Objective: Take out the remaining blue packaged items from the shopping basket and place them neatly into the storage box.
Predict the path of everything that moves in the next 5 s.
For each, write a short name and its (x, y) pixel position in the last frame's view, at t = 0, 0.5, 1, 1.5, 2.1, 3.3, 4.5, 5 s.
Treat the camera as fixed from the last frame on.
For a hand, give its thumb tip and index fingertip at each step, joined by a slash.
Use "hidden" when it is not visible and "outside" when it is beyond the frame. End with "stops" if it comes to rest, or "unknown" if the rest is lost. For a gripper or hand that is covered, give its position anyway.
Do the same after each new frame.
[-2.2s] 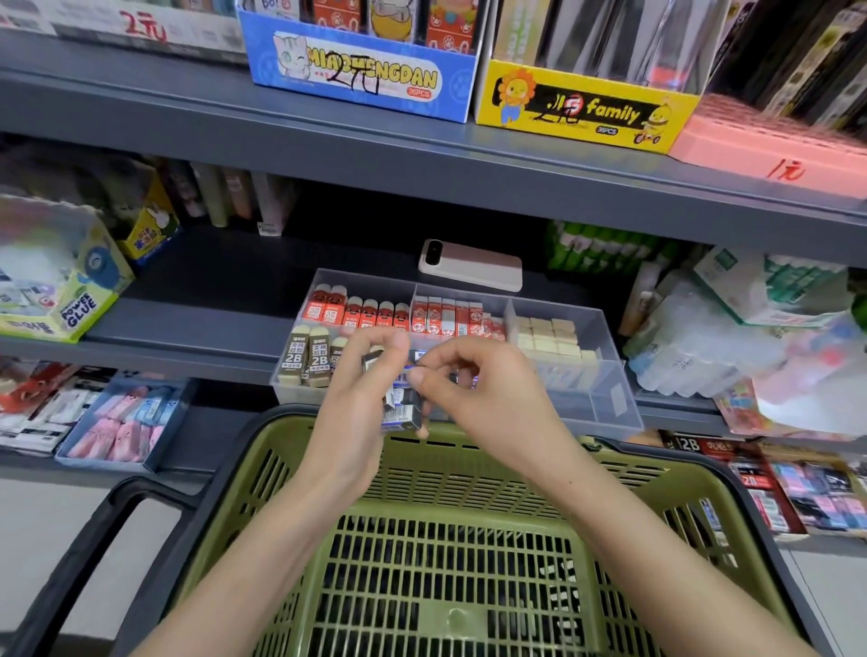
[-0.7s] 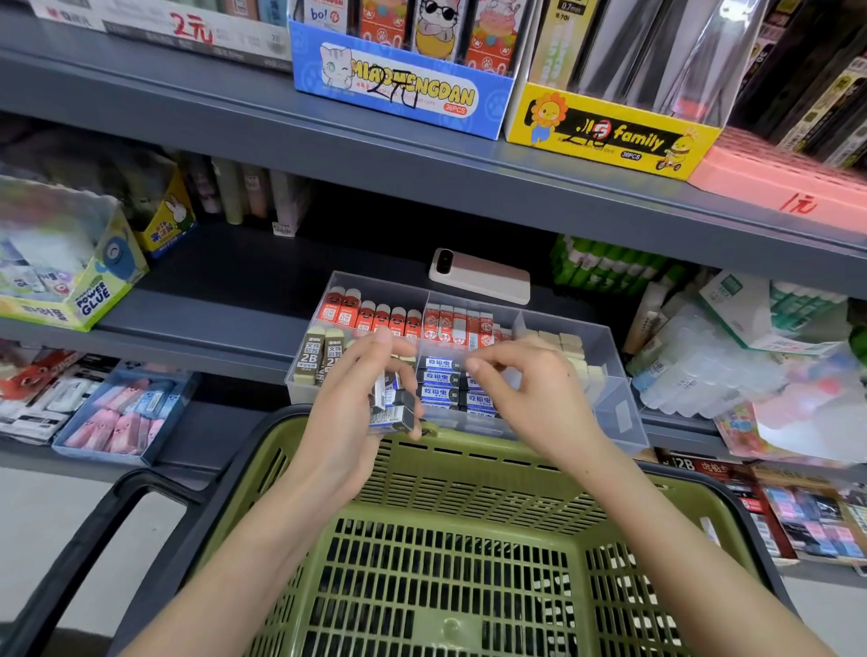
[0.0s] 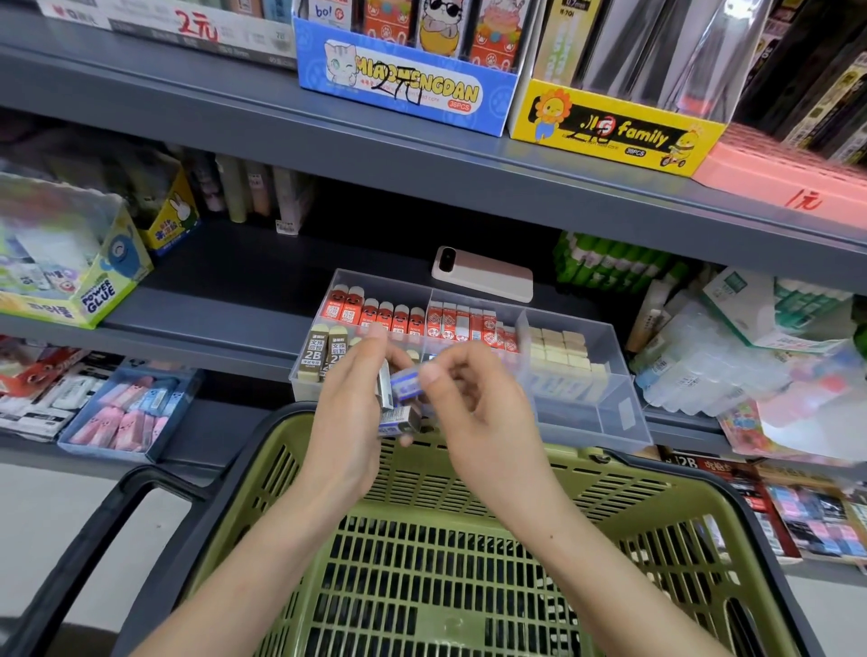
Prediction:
blue and black eraser: (408, 385) (541, 351) (499, 360) (484, 366) (484, 367) (489, 369) hidden hidden
blue and black eraser: (385, 386) (383, 388) (378, 388) (383, 393) (388, 399) (458, 389) (443, 396) (446, 399)
blue and black eraser: (397, 420) (392, 426) (390, 425) (391, 430) (396, 435) (419, 429) (366, 346) (400, 361)
left hand: (387, 325)/(416, 372) (378, 326)/(407, 376) (371, 325)/(405, 370) (376, 330)/(407, 373) (386, 331)/(416, 374) (451, 385)/(466, 371) (401, 354)/(386, 321) (438, 374)/(403, 346)
right hand: (414, 364)/(417, 376) (535, 342)/(522, 333) (502, 347)/(518, 343) (481, 347)/(504, 344) (487, 346)/(505, 363) (496, 382)/(505, 370) (446, 386)/(440, 391) (421, 343)/(411, 387)

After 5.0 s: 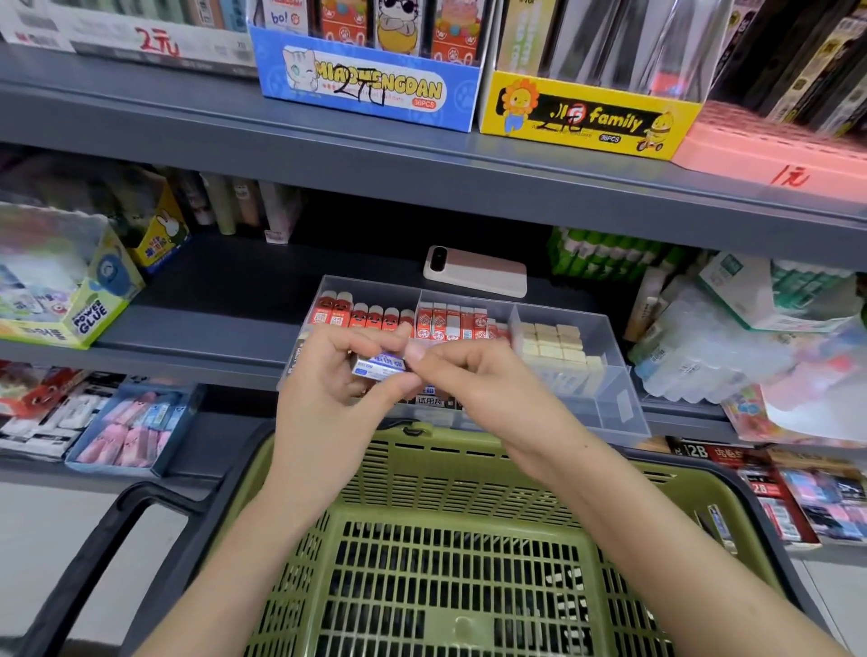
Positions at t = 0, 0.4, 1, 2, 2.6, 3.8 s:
blue and black eraser: (381, 366) (479, 339) (432, 388) hidden hidden hidden
left hand: (419, 377)/(381, 352) (423, 389)/(424, 356) (423, 416)/(423, 406) outside outside (454, 550)/(474, 589)
right hand: (402, 347)/(394, 392) (482, 312)/(468, 319) (413, 368)/(408, 369) outside outside (460, 566)/(452, 547)

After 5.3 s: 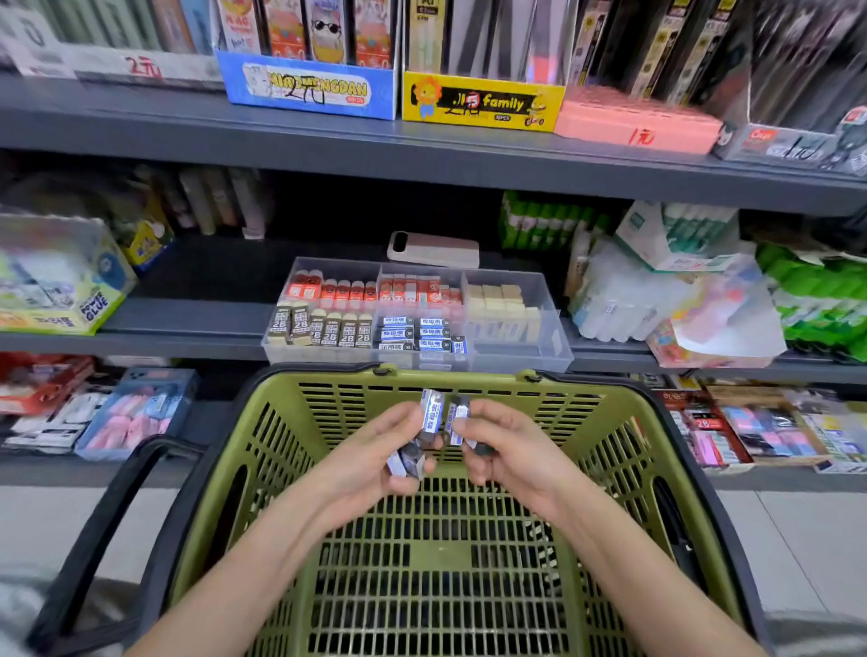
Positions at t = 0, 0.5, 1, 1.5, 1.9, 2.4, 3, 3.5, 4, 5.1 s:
blue and black eraser: (458, 423) (467, 375) (431, 300) (387, 316) (386, 313) (386, 313) hidden hidden hidden hidden
blue and black eraser: (448, 419) (402, 345) (340, 273) (336, 274) (335, 279) (419, 266) (393, 308) stops
blue and black eraser: (432, 412) (379, 342) (317, 274) (314, 277) (314, 278) (321, 284) (319, 283) (326, 287) (438, 319) (424, 314)
blue and black eraser: (398, 465) (355, 393) (313, 331) (312, 333) (309, 335) (314, 337) (309, 335) (307, 339) (328, 349) (320, 347)
left hand: (425, 417)/(443, 419) (379, 343)/(407, 346) (309, 275)/(339, 272) (307, 279)/(337, 273) (307, 274)/(342, 277) (317, 282)/(346, 288) (319, 285)/(342, 285) (319, 283)/(349, 299) (336, 288)/(368, 311) (328, 305)/(346, 295)
right hand: (448, 426)/(448, 423) (453, 346)/(431, 348) (427, 290)/(437, 292) (393, 304)/(415, 318) (383, 270)/(408, 309) (420, 262)/(410, 269) (390, 291)/(410, 293) (367, 263)/(356, 265) (437, 306)/(449, 303) (355, 330)/(359, 348)

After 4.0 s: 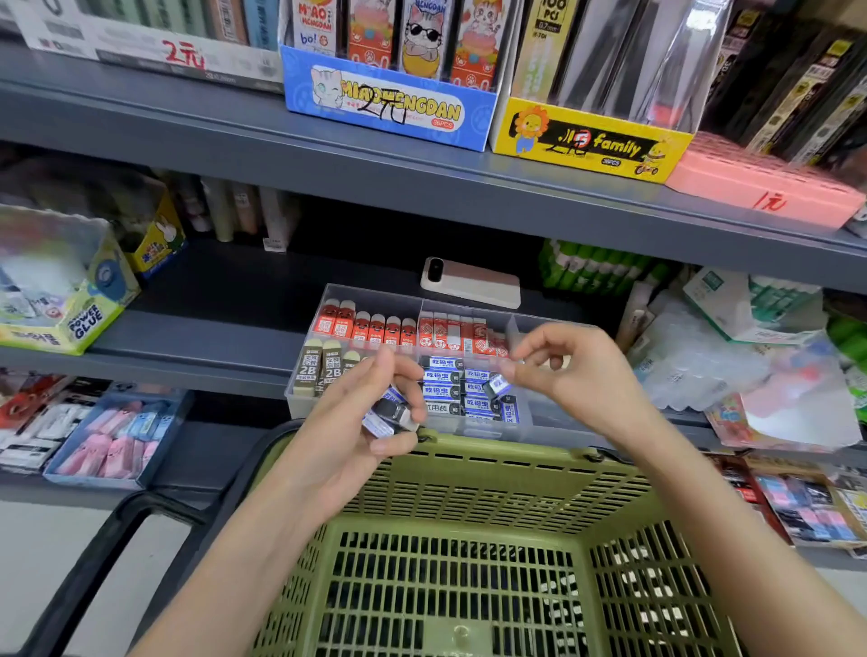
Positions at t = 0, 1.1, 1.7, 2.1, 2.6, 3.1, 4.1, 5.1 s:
blue and black eraser: (499, 385) (481, 375) (481, 375) (481, 375) (481, 375) (481, 375) hidden hidden
blue and black eraser: (393, 410) (393, 393) (498, 385) (481, 396) (483, 397) (487, 399) hidden hidden
blue and black eraser: hidden (343, 374) (371, 378) (376, 369) (403, 385) (519, 335) hidden hidden
blue and black eraser: (378, 425) (362, 415) (361, 412) (364, 402) (384, 417) (390, 398) (419, 375) (484, 365)
left hand: (395, 351)/(428, 379) (377, 364)/(397, 350) (358, 342)/(424, 352) (365, 350)/(403, 351) (395, 356)/(426, 376) (377, 375)/(421, 360) (424, 391)/(407, 355) (476, 417)/(450, 376)
right hand: (496, 368)/(513, 365) (406, 396)/(407, 416) (507, 366)/(506, 379) (487, 379)/(485, 390) (414, 375)/(406, 353) (527, 327)/(520, 323) (461, 366)/(449, 366) (492, 352)/(487, 356)

